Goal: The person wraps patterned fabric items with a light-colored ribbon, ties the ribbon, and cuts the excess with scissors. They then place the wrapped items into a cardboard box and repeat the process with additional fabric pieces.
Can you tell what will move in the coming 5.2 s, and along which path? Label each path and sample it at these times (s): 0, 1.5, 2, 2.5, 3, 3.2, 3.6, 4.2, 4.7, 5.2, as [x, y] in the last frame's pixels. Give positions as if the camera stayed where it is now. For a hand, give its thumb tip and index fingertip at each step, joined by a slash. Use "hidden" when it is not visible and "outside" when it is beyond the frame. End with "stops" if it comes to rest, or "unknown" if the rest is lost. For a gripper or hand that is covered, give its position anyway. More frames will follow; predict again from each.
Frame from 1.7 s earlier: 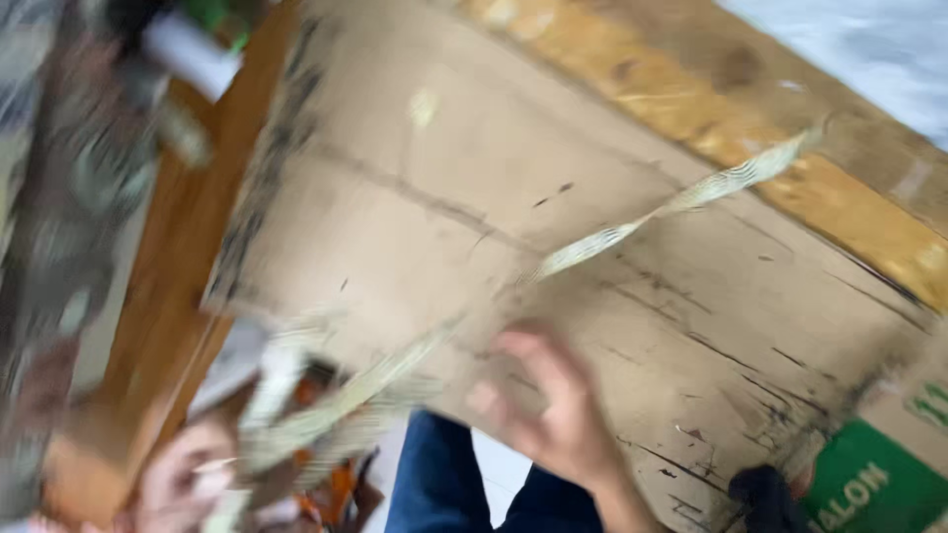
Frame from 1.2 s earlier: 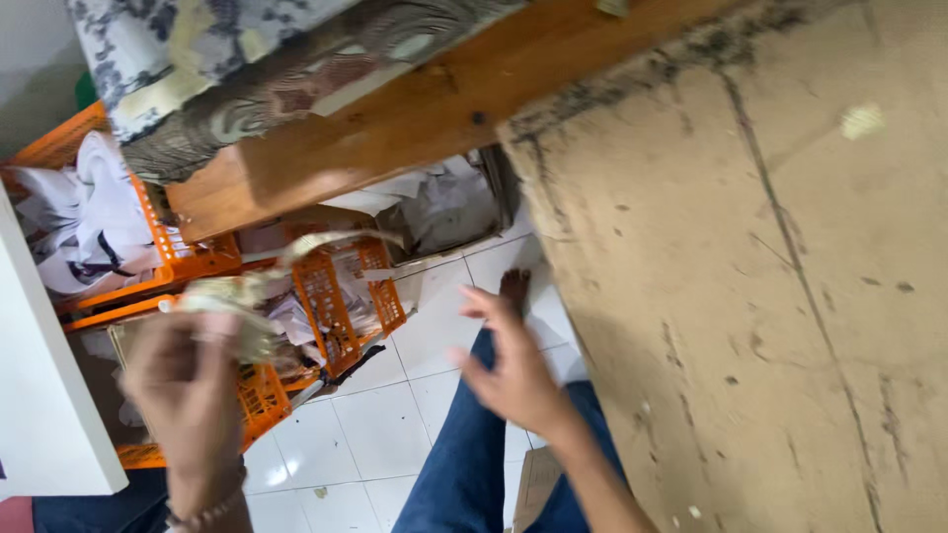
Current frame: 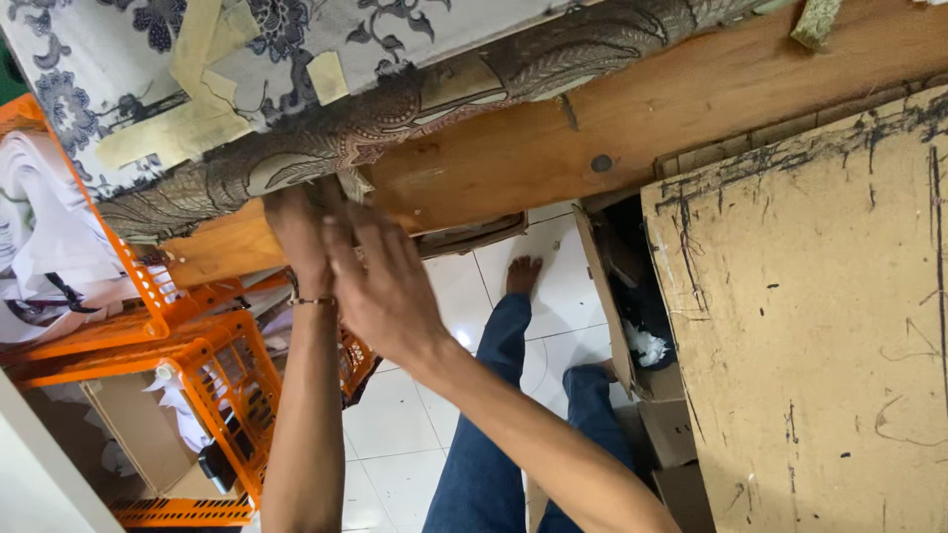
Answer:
maroon patterned fabric bundle: hidden hidden hidden hidden outside outside outside outside [937, 503] outside
left hand: [319, 179]/[312, 179] outside outside outside outside outside outside outside [914, 471]/[888, 451] outside
right hand: [332, 271]/[329, 216] outside outside [941, 442]/outside outside outside outside outside outside outside

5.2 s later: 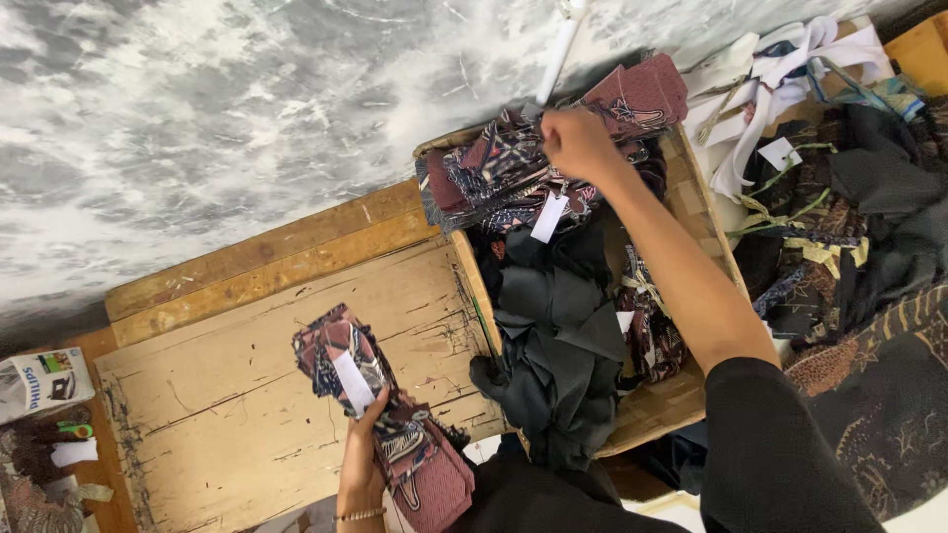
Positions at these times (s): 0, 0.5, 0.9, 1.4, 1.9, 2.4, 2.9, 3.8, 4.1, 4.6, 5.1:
maroon patterned fabric bundle: [382, 417] [385, 404] [336, 500] outside outside outside outside [382, 406] [448, 319] [457, 277] [456, 259]
maroon patterned fabric bundle: [555, 136] [641, 165] [641, 165] [641, 165] [641, 165] [641, 165] [641, 165] [641, 165] [641, 165] [641, 165] hidden
fabric tie with white tag: [373, 415] [383, 417] [330, 513] outside outside outside outside [400, 426] [418, 342] [417, 311] [422, 301]
left hand: [381, 397]/[386, 387] [403, 435]/[396, 392] [361, 518]/[359, 448] outside/[303, 530] outside outside outside [327, 428]/[385, 409] [380, 339]/[442, 316] [392, 328]/[409, 324] [458, 309]/[456, 309]
right hand: [550, 139]/[552, 136] [423, 401]/[418, 370] outside/[344, 518] outside outside outside outside [461, 449]/[451, 406] [469, 381]/[475, 348] [488, 310]/[492, 285] [473, 296]/[468, 288]

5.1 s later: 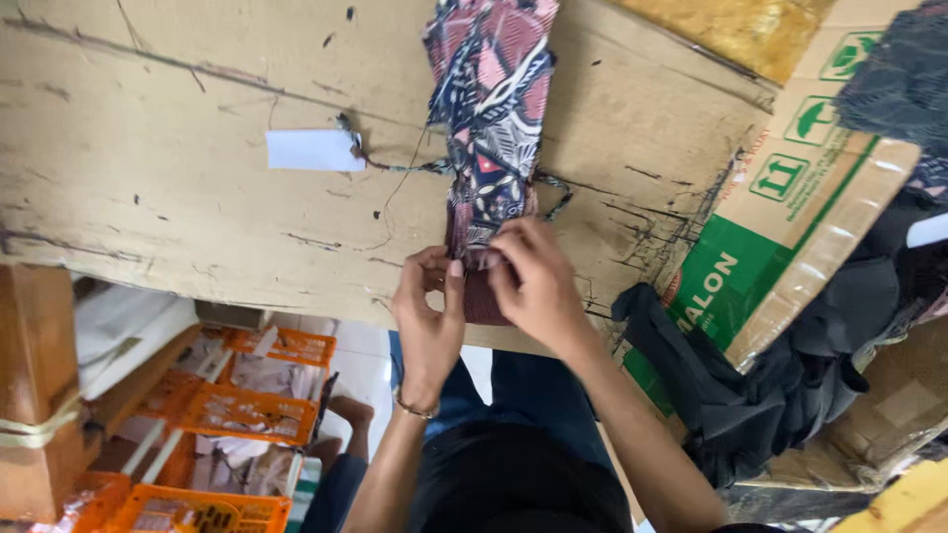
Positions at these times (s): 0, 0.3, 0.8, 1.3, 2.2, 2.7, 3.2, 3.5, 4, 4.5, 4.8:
maroon patterned fabric bundle: [492, 155] [494, 166] [498, 178] [495, 179] [490, 172] [479, 172] [479, 172] [479, 172] [479, 172] [485, 169] [473, 164]
pink and navy fabric piece: [496, 133] [494, 128] [498, 147] [498, 154] [574, 199] [822, 92] [656, 115] [633, 118] stops
navy patterned collar piece: hidden hidden hidden hidden [471, 163] [505, 168] outside [255, 54] [238, 91] [281, 78] [281, 78]
pink and navy fabric piece: hidden hidden hidden hidden hidden hidden [510, 138] [510, 138] [484, 131] [583, 120] [821, 23]
left hand: [455, 264]/[444, 254] [469, 281]/[445, 255] [487, 285]/[462, 257] [479, 289]/[465, 265] [489, 287]/[500, 260] [447, 225]/[453, 205] [301, 65]/[305, 56] [257, 196]/[263, 192] [299, 226]/[293, 200] [475, 281]/[478, 245] [480, 282]/[487, 245]
right hand: [494, 259]/[497, 242] [550, 241]/[552, 233] [502, 281]/[498, 255] [510, 266]/[505, 248] [633, 222]/[647, 208] [809, 200]/[809, 170] [620, 237]/[615, 214] [543, 262]/[549, 240] [482, 267]/[472, 235] [683, 159]/[674, 141] [862, 123]/[856, 84]

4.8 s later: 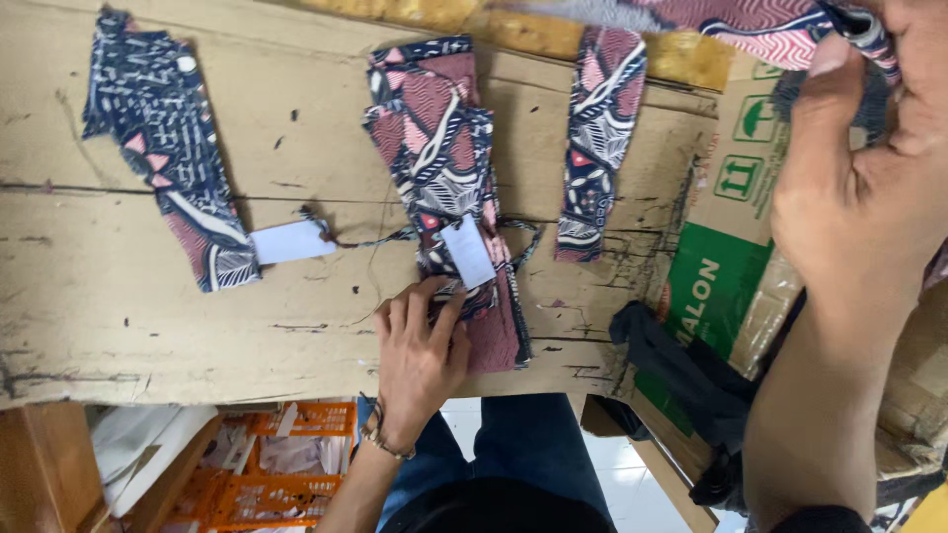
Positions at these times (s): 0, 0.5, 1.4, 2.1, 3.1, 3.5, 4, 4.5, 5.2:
maroon patterned fabric bundle: [449, 204] [449, 204] [452, 206] [478, 220] [518, 191] [477, 173] [376, 108] [398, 80] [398, 80]
fabric tie with white tag: [348, 244] [348, 244] [370, 243] [382, 239] [374, 243] [372, 252] [392, 328] [554, 363] [717, 198]
pink and navy fabric piece: [755, 22] [628, 122] [638, 152] stops
left hand: [458, 328]/[459, 289] [471, 319]/[473, 289] [359, 255]/[354, 248] [367, 262]/[355, 281] [338, 244]/[358, 272] [352, 256]/[372, 260] [417, 349]/[415, 338] [586, 469]/[586, 456] [671, 200]/[643, 175]
right hand: [837, 124]/[820, 82] [614, 251]/[592, 209] [493, 251]/[519, 221] [497, 281]/[494, 257] [540, 255]/[536, 221] [500, 231]/[490, 177] [377, 147]/[376, 118] [562, 278]/[506, 280] [869, 220]/[878, 223]

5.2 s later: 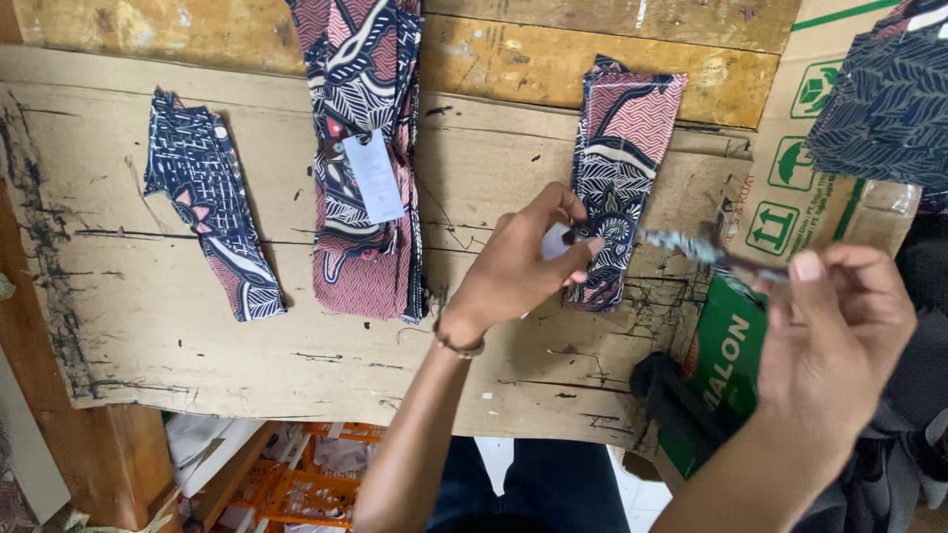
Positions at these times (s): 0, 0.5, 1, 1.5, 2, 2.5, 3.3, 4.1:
maroon patterned fabric bundle: [363, 148] [363, 148] [363, 148] [338, 175] [328, 153] [315, 123] [389, 48] [389, 48]
fabric tie with white tag: [667, 241] [629, 196] [616, 224] stops
navy patterned collar piece: [210, 204] [210, 204] [204, 193] [163, 237] [96, 250] [123, 239] [214, 237] [169, 267]
left hand: [600, 249]/[578, 225] [494, 269]/[486, 239] [263, 260]/[191, 254] [262, 271]/[227, 290] [215, 299]/[180, 276] [228, 295]/[198, 269] [308, 288]/[264, 262] [278, 334]/[258, 310]
right hand: [803, 268]/[812, 272] [675, 231]/[715, 197] [531, 280]/[555, 239] [331, 347]/[310, 299] [348, 310]/[300, 259] [399, 254]/[374, 230] [337, 240]/[308, 177] [257, 259]/[259, 253]

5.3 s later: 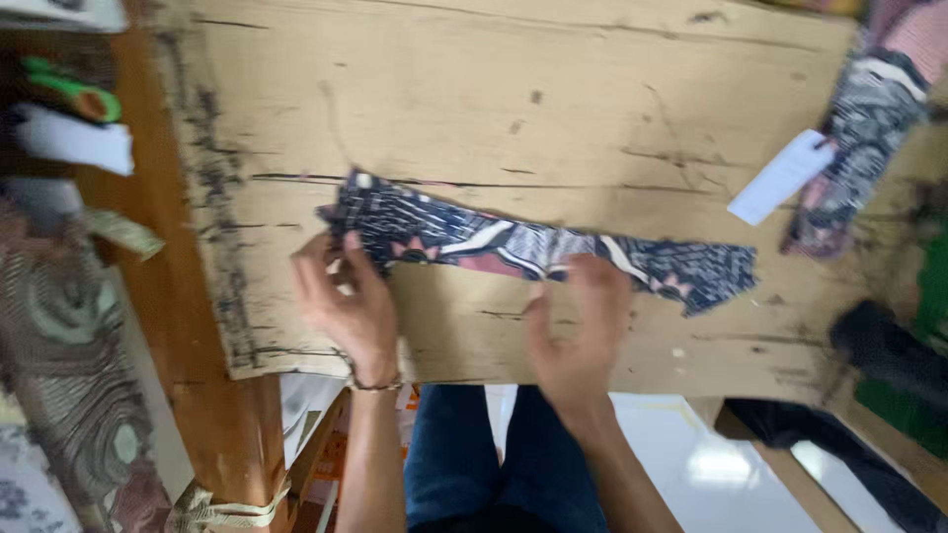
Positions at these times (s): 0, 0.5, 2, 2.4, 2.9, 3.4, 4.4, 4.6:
navy patterned collar piece: [533, 249] [503, 264] [612, 256] [601, 265] [499, 311] [416, 415] [320, 339] [332, 306]
left hand: [350, 239]/[331, 238] [453, 301]/[420, 265] [460, 220]/[456, 207] [442, 254]/[430, 239] [334, 309]/[307, 294] [260, 501]/[251, 492] [176, 473]/[186, 459] [197, 437]/[197, 420]
right hand: [545, 290]/[573, 258] [477, 278]/[485, 262] [756, 285]/[777, 280] [634, 282]/[667, 227] [532, 311]/[530, 289] [495, 361]/[488, 312] [478, 180]/[477, 142] [497, 150]/[500, 84]

